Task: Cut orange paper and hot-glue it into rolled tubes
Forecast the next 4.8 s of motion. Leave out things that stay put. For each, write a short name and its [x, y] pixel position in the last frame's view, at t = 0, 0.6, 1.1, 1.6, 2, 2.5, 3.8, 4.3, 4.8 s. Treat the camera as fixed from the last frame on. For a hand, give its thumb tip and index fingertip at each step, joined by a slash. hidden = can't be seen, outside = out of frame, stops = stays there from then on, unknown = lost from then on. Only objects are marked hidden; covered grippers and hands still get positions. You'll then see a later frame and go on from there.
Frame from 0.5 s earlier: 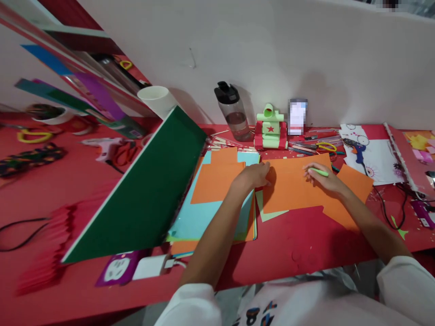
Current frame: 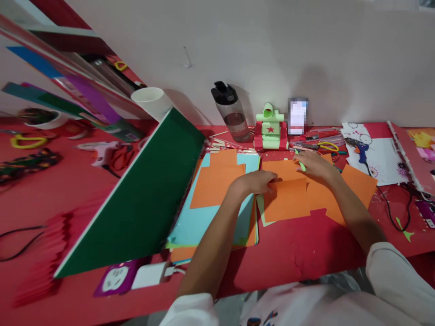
light green pen: [301, 164] [300, 163] [303, 158] [307, 155] [320, 155] [311, 157] [325, 143] [331, 144] hidden
large orange paper sheet: [309, 183] [309, 183] [309, 183] [309, 183] [309, 183] [309, 183] [299, 183] [297, 171] [299, 119]
orange paper square: [286, 199] [284, 206] [295, 207] stops
left hand: [268, 191]/[271, 189] [273, 186]/[271, 185] [289, 163]/[287, 162] [294, 163]/[290, 164] [291, 157]/[285, 160] [296, 159]/[289, 162] [275, 173]/[276, 168] [267, 157]/[265, 155] [259, 141]/[249, 140]
right hand: [298, 168]/[294, 163] [307, 165]/[297, 161] [292, 161]/[297, 160] [299, 160]/[297, 155] [320, 146]/[304, 157] [306, 153]/[301, 158] [325, 141]/[322, 145] [333, 148]/[327, 146] unknown

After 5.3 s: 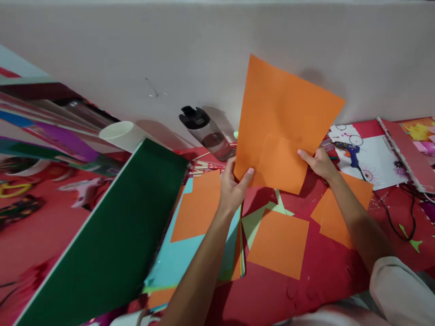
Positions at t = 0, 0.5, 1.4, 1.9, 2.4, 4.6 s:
large orange paper sheet: [284, 125] [266, 150] [241, 137] [240, 133] [238, 130] [213, 125]
scissors with red and yellow handles: hidden hidden [321, 162] [317, 138] [315, 144] [286, 175]
left hand: [253, 167]/[246, 158] [264, 184]/[261, 183] [256, 171]/[253, 166] unknown
right hand: [297, 151]/[294, 146] [303, 146]/[298, 141] [312, 159]/[308, 150] [328, 142]/[305, 137] [293, 148]/[304, 135] [284, 178]/[294, 187]

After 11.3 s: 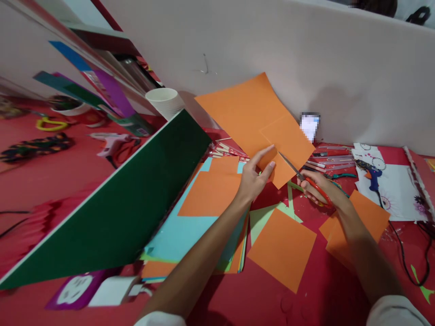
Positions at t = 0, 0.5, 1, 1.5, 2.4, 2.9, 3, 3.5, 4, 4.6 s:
large orange paper sheet: [261, 125] [263, 127] [263, 127] [267, 130] [263, 131] [264, 130] [264, 130] [266, 131] [270, 135] [275, 139]

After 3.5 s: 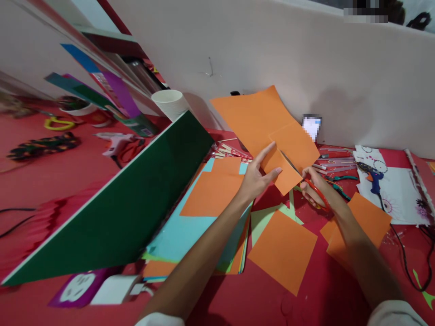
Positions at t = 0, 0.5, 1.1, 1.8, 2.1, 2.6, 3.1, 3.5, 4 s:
large orange paper sheet: [268, 133] [272, 136] [277, 140] [277, 140] [277, 139] [276, 139] [276, 139] [277, 140] [284, 147]

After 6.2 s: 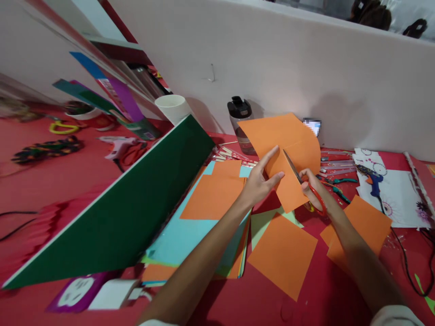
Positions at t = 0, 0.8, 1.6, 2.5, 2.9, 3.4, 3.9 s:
left hand: [287, 172]/[279, 146] [290, 174]/[282, 147] [289, 173]/[282, 147] [294, 177]/[288, 149] [293, 176]/[287, 149] [293, 176]/[287, 149] [295, 179]/[290, 151]

